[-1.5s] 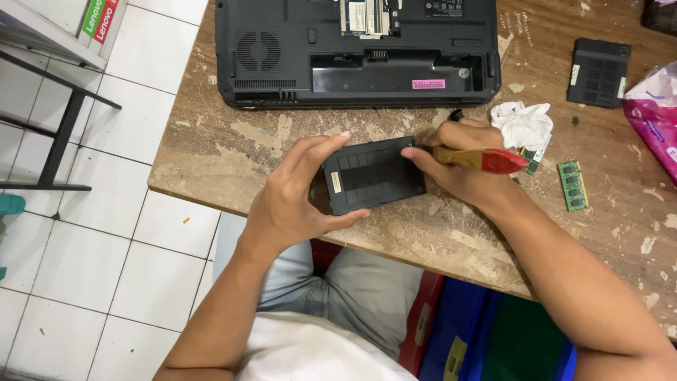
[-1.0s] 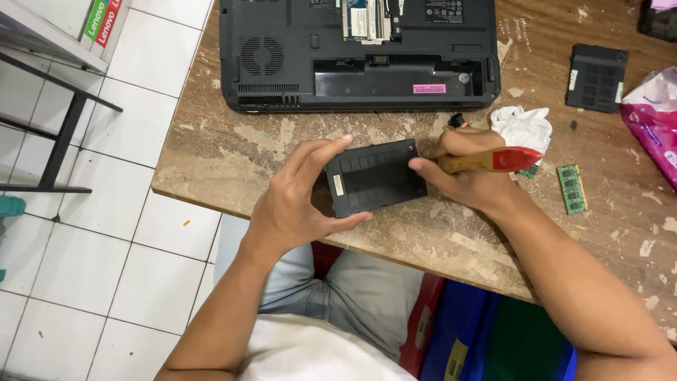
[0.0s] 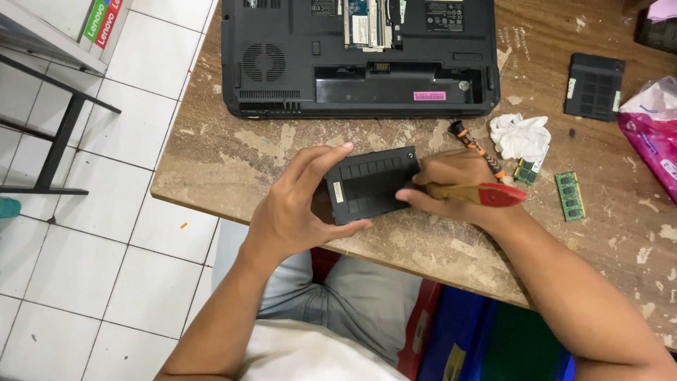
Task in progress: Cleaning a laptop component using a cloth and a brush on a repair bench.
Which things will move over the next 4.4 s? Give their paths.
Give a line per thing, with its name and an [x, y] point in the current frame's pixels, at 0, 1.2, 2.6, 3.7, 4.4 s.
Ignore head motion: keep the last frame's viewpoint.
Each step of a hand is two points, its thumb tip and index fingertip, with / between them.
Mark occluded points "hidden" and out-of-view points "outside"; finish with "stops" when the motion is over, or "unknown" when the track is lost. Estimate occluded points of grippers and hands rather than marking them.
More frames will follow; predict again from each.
wooden paintbrush with red-tipped handle: [465, 193] [478, 181] [459, 196] [452, 204] [466, 190]
right hand: [396, 189]/[417, 190] [403, 166]/[414, 177] [398, 182]/[400, 179] [391, 199]/[390, 189] [399, 210]/[399, 185]

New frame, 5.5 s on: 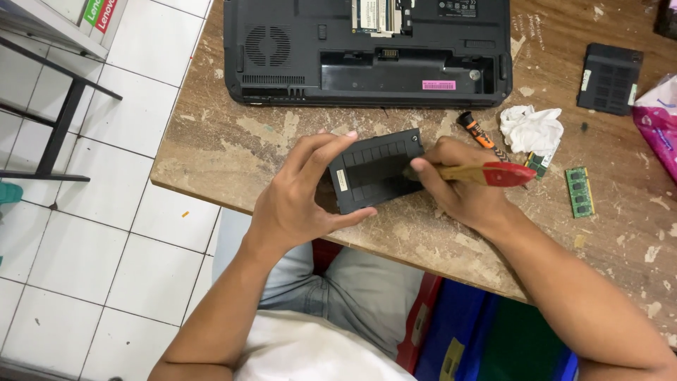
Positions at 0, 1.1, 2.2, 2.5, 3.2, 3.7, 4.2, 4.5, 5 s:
wooden paintbrush with red-tipped handle: [471, 174] [461, 180] [449, 200] [455, 202] [454, 202] [453, 194] [442, 180] [443, 201] [440, 206]
right hand: [412, 163]/[416, 168] [415, 166]/[434, 183] [387, 196]/[386, 190] [393, 192]/[390, 191] [395, 192]/[393, 190] [400, 191]/[399, 183] [404, 179]/[405, 178] [390, 201]/[389, 192] [388, 200]/[386, 196]

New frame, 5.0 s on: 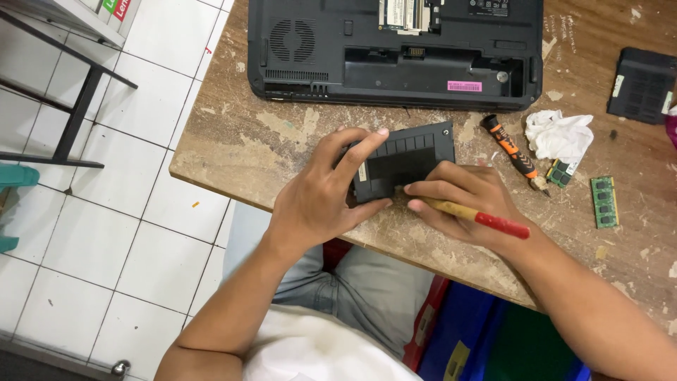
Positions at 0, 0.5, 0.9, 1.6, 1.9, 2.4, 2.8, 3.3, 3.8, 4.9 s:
black rectangular laptop drive cover: [404, 162] [411, 186] [414, 213] [415, 212] stops
wooden paintbrush with red-tipped handle: [461, 211] [492, 183] [474, 173] [477, 195] [481, 196] [462, 202] [458, 203] [469, 198] [462, 206] [478, 198]
left hand: [383, 203]/[383, 135] [392, 229]/[389, 145] [389, 247]/[398, 150] [390, 250]/[399, 148] [391, 251]/[400, 146] [392, 252]/[400, 149] [392, 249]/[400, 146] [394, 249]/[400, 142] stops
right hand: [408, 203]/[406, 198] [431, 176]/[430, 164] [419, 187]/[415, 166] [414, 195]/[421, 172] [422, 190]/[426, 177] [416, 199]/[411, 187] [408, 199]/[403, 187] [418, 186]/[412, 178] [414, 197]/[408, 187] [427, 183]/[420, 177]

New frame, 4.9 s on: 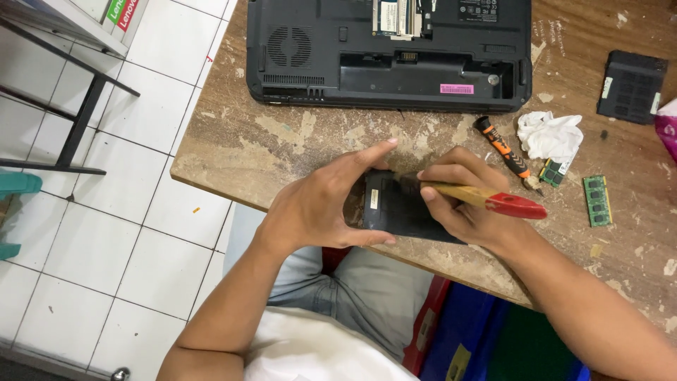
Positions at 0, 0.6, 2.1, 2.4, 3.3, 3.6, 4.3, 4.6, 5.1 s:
black rectangular laptop drive cover: [415, 207] [415, 207] [416, 205] [417, 204] [416, 203] [417, 203] [417, 199] [417, 192] [421, 189]
wooden paintbrush with red-tipped handle: [472, 196] [466, 189] [475, 195] [469, 207] [475, 180] [477, 179] [471, 178] [470, 166] [476, 147]
left hand: [391, 245]/[394, 140] [392, 245]/[394, 141] [390, 245]/[394, 140] [392, 246]/[396, 139] [392, 244]/[395, 139] [392, 243]/[395, 141] [390, 240]/[394, 141] [391, 233]/[395, 140] [399, 228]/[396, 148]
right hand: [422, 182]/[416, 177] [417, 185]/[411, 184] [433, 180]/[428, 178] [422, 191]/[419, 188] [428, 170]/[423, 177] [427, 171]/[422, 174] [431, 169]/[428, 170] [437, 164]/[435, 164] [449, 159]/[443, 165]

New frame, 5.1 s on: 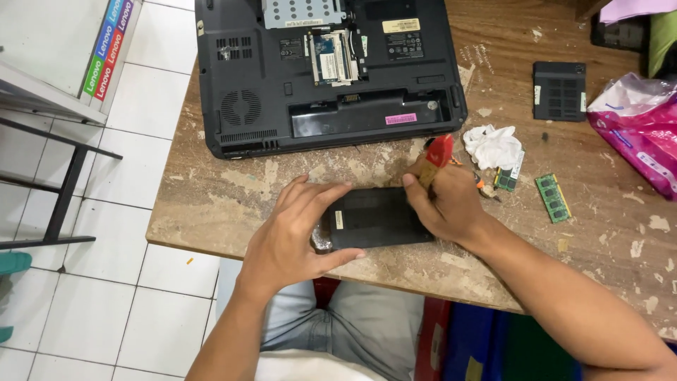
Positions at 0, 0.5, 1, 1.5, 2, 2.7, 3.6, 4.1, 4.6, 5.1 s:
black rectangular laptop drive cover: [381, 217] [355, 202] [351, 197] [357, 199] [360, 198] [365, 199] stops
wooden paintbrush with red-tipped handle: [431, 167] [479, 141] [452, 152] [425, 184] [428, 193] [432, 161] [443, 141] [452, 147] [440, 154] [439, 153]
left hand: [368, 257]/[352, 183] [329, 206]/[313, 172] [340, 214]/[321, 171] [345, 219]/[326, 176] [345, 220]/[327, 177] [346, 221]/[327, 177] [356, 242]/[335, 172] stops
right hand: [409, 182]/[405, 187] [442, 147]/[425, 157] [411, 152]/[405, 160] [391, 183]/[392, 187] [390, 189]/[389, 187] [395, 165]/[395, 169] [408, 145]/[406, 151] [416, 149]/[411, 155] [411, 151]/[412, 157] [409, 148]/[411, 154]

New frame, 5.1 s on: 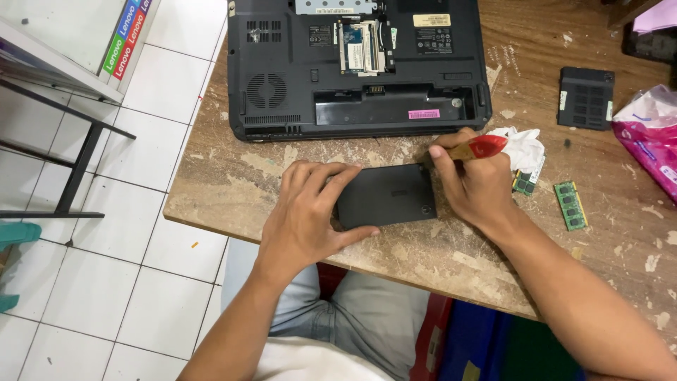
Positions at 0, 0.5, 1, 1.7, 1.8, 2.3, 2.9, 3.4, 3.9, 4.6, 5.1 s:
black rectangular laptop drive cover: [385, 196] [386, 196] [386, 196] [366, 179] [364, 179] [369, 178] [372, 181] stops
wooden paintbrush with red-tipped handle: [463, 151] [465, 156] [473, 151] [464, 163] [454, 168] [458, 161] [461, 160] [453, 164] [458, 167] [444, 160] [441, 161]
left hand: [372, 234]/[359, 167] [372, 235]/[359, 167] [372, 235]/[359, 167] [365, 217]/[341, 155] [366, 216]/[339, 155] [368, 214]/[341, 153] [369, 216]/[344, 156] stops
right hand: [433, 145]/[434, 151] [433, 151]/[427, 153] [439, 147]/[432, 153] [421, 166]/[416, 175] [419, 171]/[417, 179] [420, 165]/[418, 172] [427, 162]/[421, 171] [420, 165]/[419, 172] [419, 168]/[417, 174] [428, 173]/[428, 180] [423, 175]/[426, 181]

